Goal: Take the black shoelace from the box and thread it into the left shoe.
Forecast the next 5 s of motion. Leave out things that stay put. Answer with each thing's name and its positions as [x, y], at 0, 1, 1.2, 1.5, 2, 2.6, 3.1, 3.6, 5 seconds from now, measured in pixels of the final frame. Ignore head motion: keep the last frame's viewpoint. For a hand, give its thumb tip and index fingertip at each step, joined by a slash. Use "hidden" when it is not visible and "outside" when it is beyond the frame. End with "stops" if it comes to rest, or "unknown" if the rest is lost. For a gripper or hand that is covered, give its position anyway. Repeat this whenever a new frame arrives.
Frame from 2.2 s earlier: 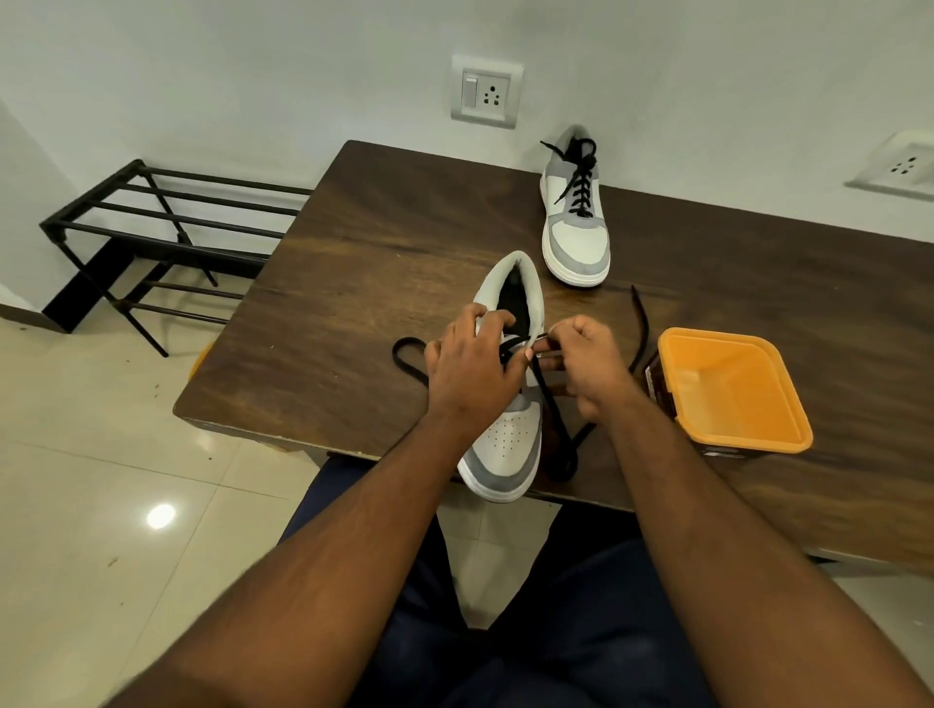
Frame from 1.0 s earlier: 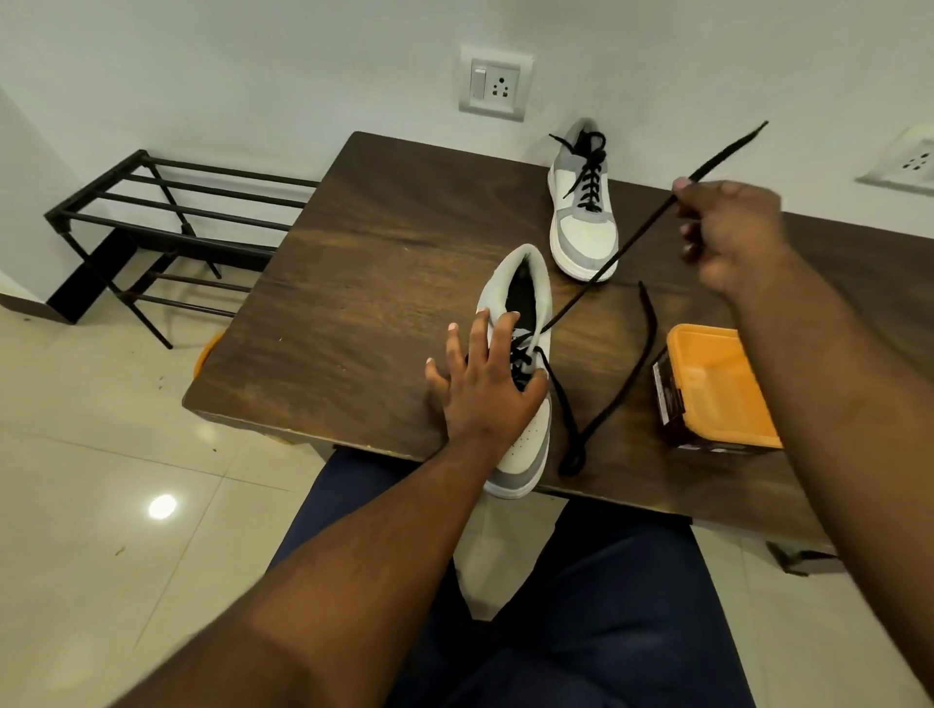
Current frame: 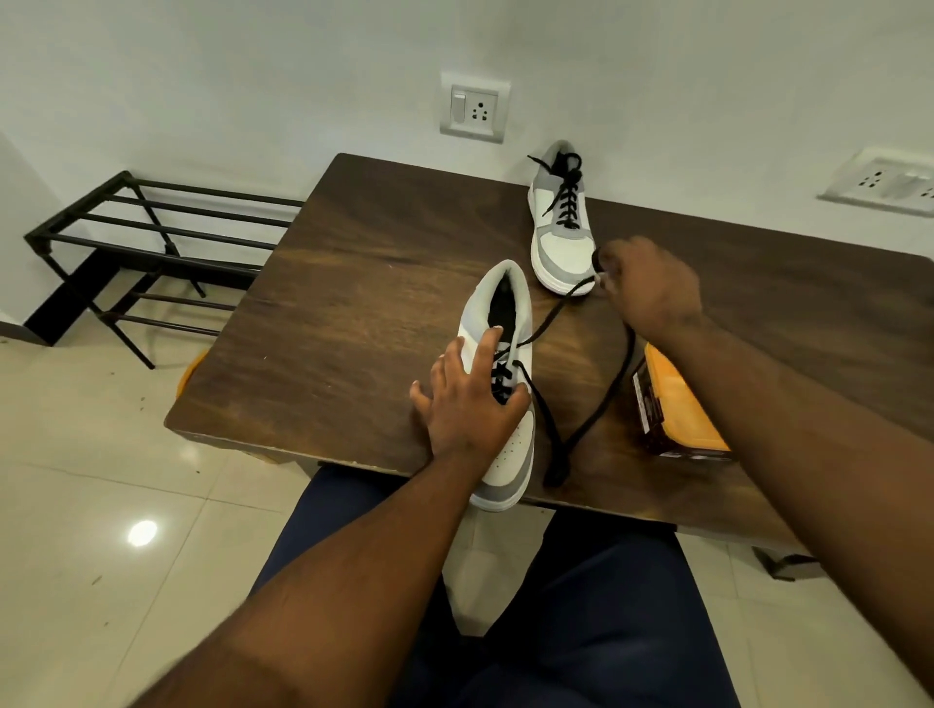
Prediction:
white and grey sneaker: [501, 385] [491, 390] [491, 390] [491, 390] [491, 390] [491, 390] [491, 390] [489, 404] [489, 407]
black shoelace: [525, 353] [516, 384] [509, 397] [519, 388] [514, 391] [507, 387] [500, 377] [496, 382] [497, 385]
left hand: [521, 382]/[491, 327] [486, 420]/[497, 425] [496, 420]/[501, 434] [445, 395]/[444, 401] [449, 401]/[448, 395] [464, 400]/[465, 389] [461, 343]/[454, 314] [476, 377]/[482, 336] [477, 379]/[460, 350]
right hand: [600, 272]/[605, 252] [531, 379]/[523, 343] [525, 405]/[504, 356] [601, 377]/[590, 367] [585, 370]/[582, 373] [535, 405]/[541, 360] [496, 369]/[498, 375] [507, 343]/[499, 316] [500, 356]/[471, 349]

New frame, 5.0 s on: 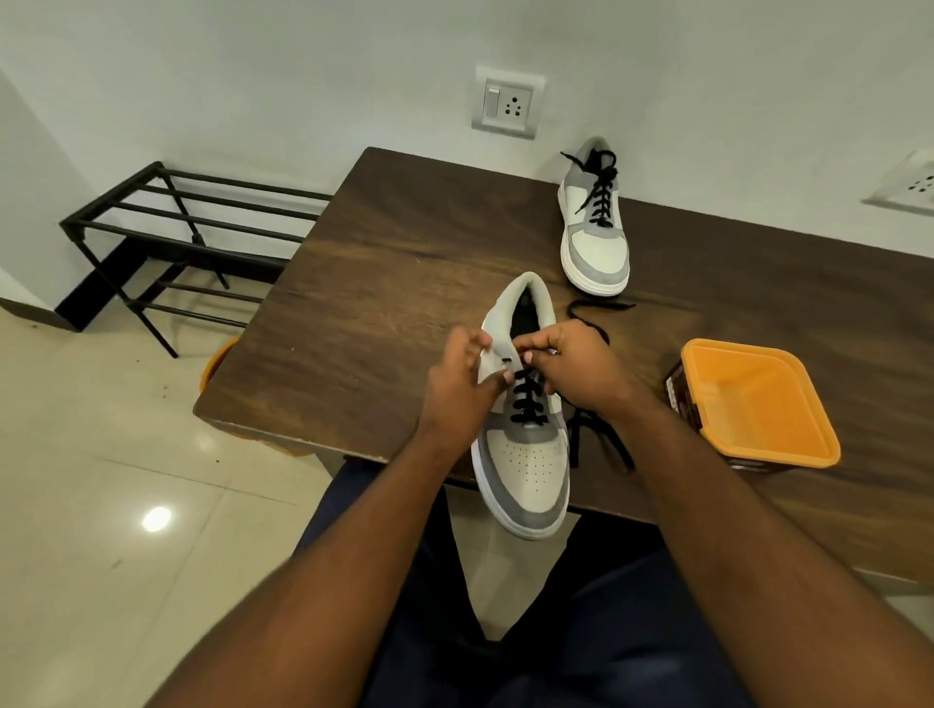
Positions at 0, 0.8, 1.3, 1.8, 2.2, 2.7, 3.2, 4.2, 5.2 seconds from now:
black shoelace: [530, 384] [526, 378] [530, 383] [531, 382] [525, 376] [529, 381] [528, 379] [549, 330] [530, 368]
left hand: [509, 377]/[492, 347] [293, 355]/[289, 359] [503, 362]/[504, 365] [506, 361]/[503, 352] [364, 354]/[358, 349] [481, 359]/[482, 364] [488, 365]/[486, 403] [534, 341]/[564, 349] [525, 378]/[522, 376]
right hand: [534, 354]/[504, 346] [553, 358]/[519, 337] [552, 364]/[538, 348] [551, 363]/[535, 353] [550, 363]/[534, 354] [553, 360]/[535, 350] [575, 352]/[569, 355] [564, 299]/[549, 278] [549, 363]/[532, 353]

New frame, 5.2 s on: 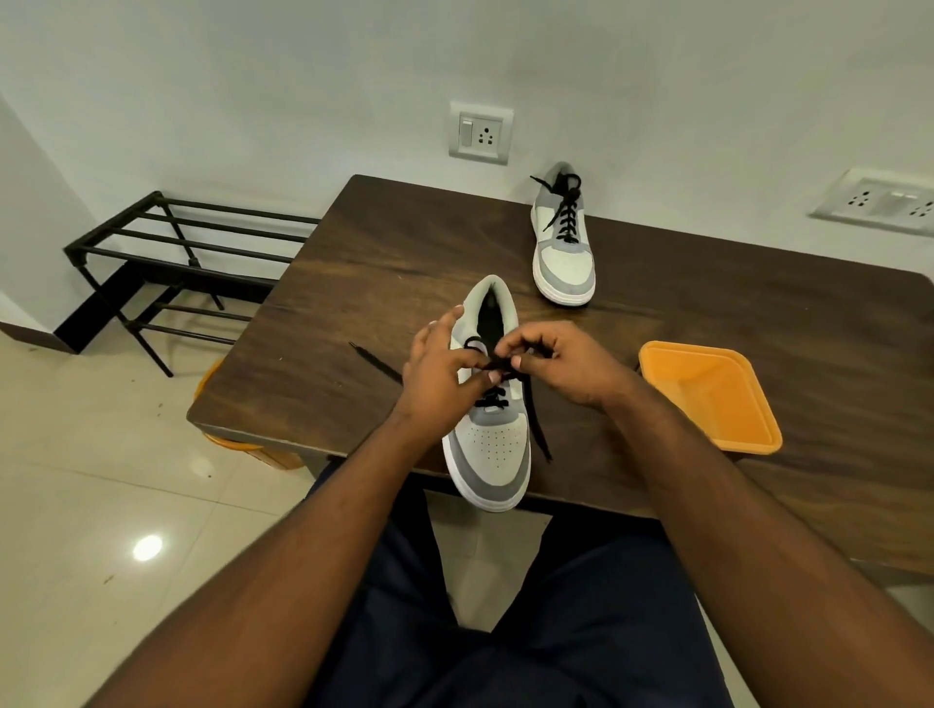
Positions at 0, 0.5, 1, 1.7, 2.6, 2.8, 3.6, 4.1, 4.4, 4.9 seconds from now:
left hand: [492, 376]/[490, 375] [359, 347]/[322, 385] [487, 367]/[476, 359] [474, 355]/[476, 355] [468, 300]/[485, 303] [465, 309]/[480, 299] [489, 345]/[498, 313] [482, 317]/[489, 324] [470, 307]/[476, 317] [466, 312]/[464, 297]
right hand: [511, 361]/[494, 352] [582, 346]/[608, 349] [512, 356]/[504, 347] [501, 369]/[501, 339] [506, 312]/[490, 303] [501, 322]/[490, 299] [509, 364]/[497, 337] [493, 350]/[509, 339] [496, 351]/[513, 355] [494, 344]/[510, 343]

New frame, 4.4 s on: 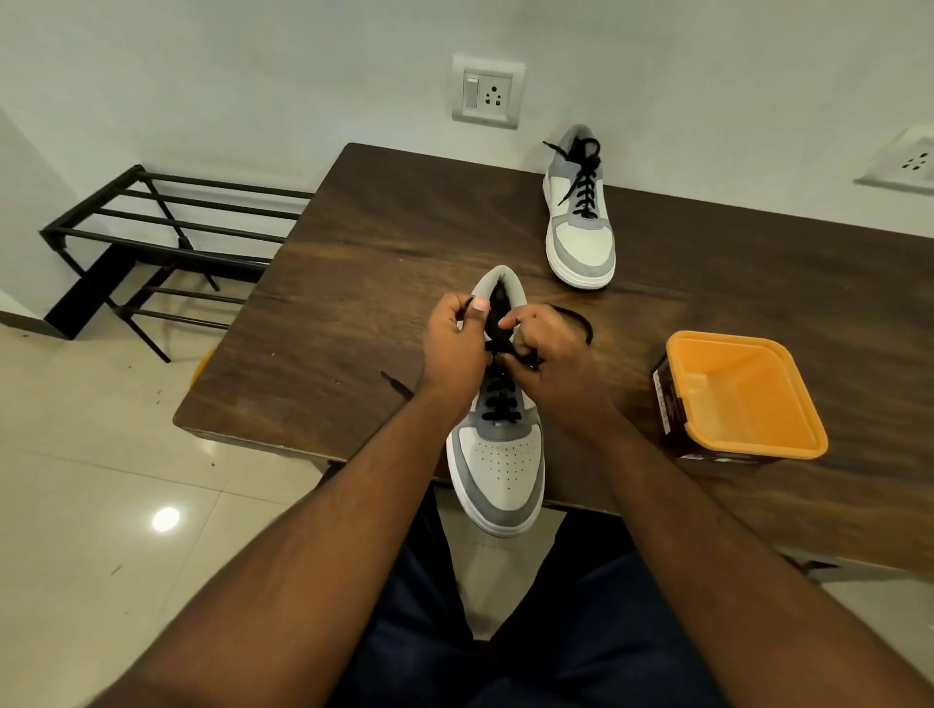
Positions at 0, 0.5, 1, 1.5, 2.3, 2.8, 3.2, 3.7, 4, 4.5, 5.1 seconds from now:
black shoelace: [501, 358] [499, 360] [506, 370] [505, 373] [503, 377] [506, 372] [506, 371] [506, 375] [504, 379] [503, 372] [506, 350]
left hand: [479, 300]/[486, 312] [475, 306]/[472, 289] [519, 353]/[494, 371] [474, 413]/[465, 422] [462, 432]/[451, 443] [506, 402]/[487, 448] [466, 429]/[454, 478] [439, 422]/[411, 466] [444, 402]/[426, 412] [469, 366]/[462, 372] [500, 305]/[501, 305]
right hand: [509, 351]/[529, 358] [506, 343]/[526, 343] [498, 340]/[523, 333] [526, 316]/[557, 317] [558, 349]/[568, 360] [546, 305]/[553, 293] [547, 321]/[553, 305] [567, 346]/[580, 334] [571, 364]/[564, 386] [518, 331]/[534, 340] [510, 318]/[525, 292]

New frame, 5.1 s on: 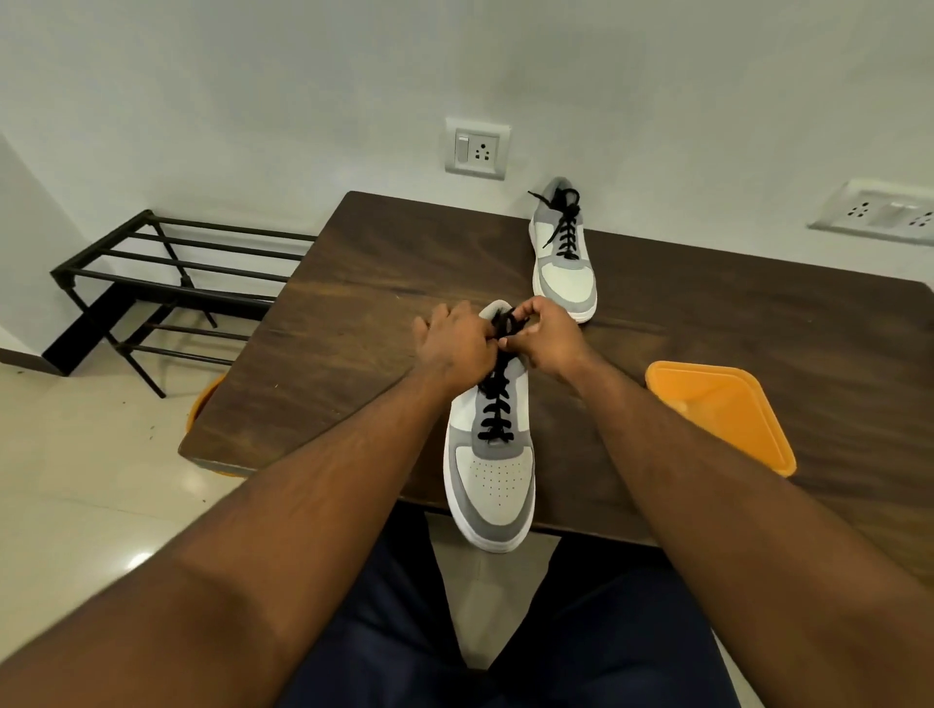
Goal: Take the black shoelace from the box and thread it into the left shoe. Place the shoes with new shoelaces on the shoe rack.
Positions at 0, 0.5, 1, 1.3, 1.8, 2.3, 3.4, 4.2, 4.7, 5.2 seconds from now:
white and grey sneaker: [490, 428] [490, 428] [490, 428] [490, 398] [485, 279] [490, 250] [457, 254] [457, 254] [457, 254] [463, 250]
white and grey sneaker: [562, 253] [562, 253] [562, 253] [562, 253] [561, 237] [547, 248] [507, 262] [507, 262] [507, 262] [520, 268]
black shoelace: [498, 378] [497, 385] [494, 384] [491, 354] [486, 243] [493, 216] [458, 227] [458, 227] [458, 227] [467, 226]
orange plastic box: [724, 415] [724, 415] [724, 415] [724, 415] [724, 415] [724, 415] [705, 421] [686, 262] [688, 244] [688, 245]
left hand: [491, 337]/[493, 337] [479, 336]/[491, 350] [462, 354]/[456, 330] [467, 354]/[460, 325] [503, 315]/[484, 276] [508, 283]/[491, 245] [627, 397]/[628, 374] [627, 336]/[615, 270] [622, 332]/[622, 271] [518, 275]/[516, 253]
right hand: [501, 349]/[514, 325] [504, 347]/[498, 349] [522, 360]/[516, 343] [487, 366]/[509, 328] [536, 250]/[538, 248] [527, 299]/[543, 259] [677, 487]/[667, 414] [674, 284]/[663, 279] [663, 274]/[661, 242] [563, 280]/[565, 269]

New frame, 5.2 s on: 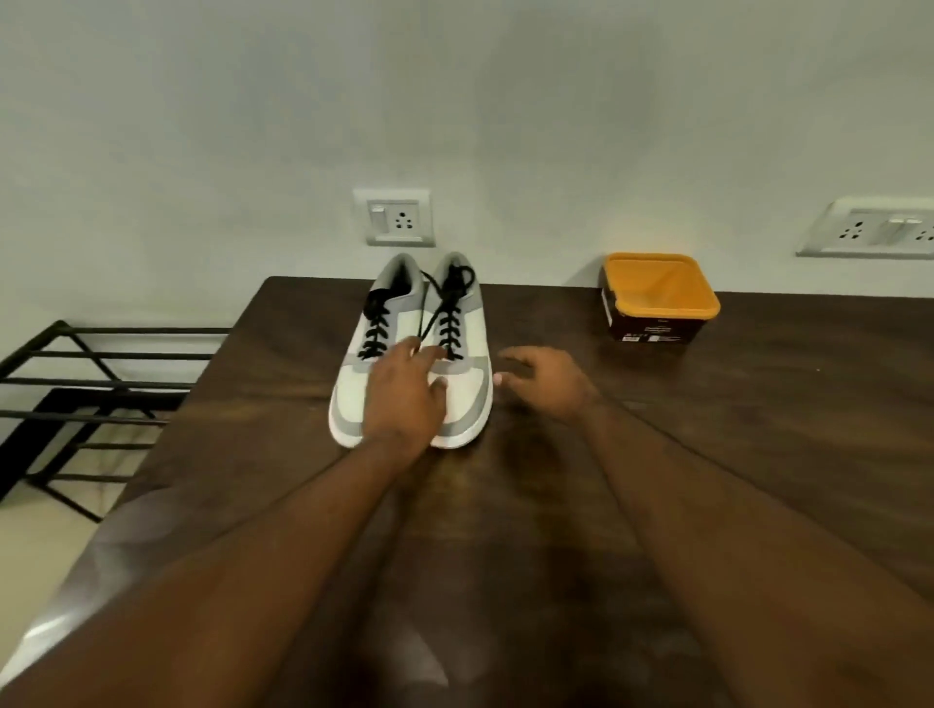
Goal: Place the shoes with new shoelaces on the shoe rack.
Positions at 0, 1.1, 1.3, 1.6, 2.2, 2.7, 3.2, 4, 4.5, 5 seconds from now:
white and grey sneaker: [375, 349] [361, 448] [372, 427] [365, 419] [385, 405] [402, 464] [400, 410] outside outside [91, 333]
white and grey sneaker: [457, 350] [493, 502] [438, 540] [434, 521] [347, 447] [340, 453] [352, 436] outside [57, 384] [137, 373]
black shoelace: [376, 318] [363, 428] [372, 397] [368, 387] [395, 364] [407, 433] [399, 385] outside outside [84, 314]
left hand: [439, 377]/[435, 349] [406, 591]/[339, 482] [321, 543]/[322, 447] [365, 564]/[347, 461] [393, 483]/[381, 451] [370, 550]/[338, 514] [355, 539]/[332, 530] outside outside [59, 415]/[76, 403]
right hand: [497, 375]/[501, 355] [463, 629]/[465, 570] [510, 559]/[504, 519] [512, 487]/[499, 476] [475, 416]/[444, 396] [436, 536]/[415, 490] [421, 525]/[414, 511] outside outside/[5, 390] [78, 405]/[86, 402]

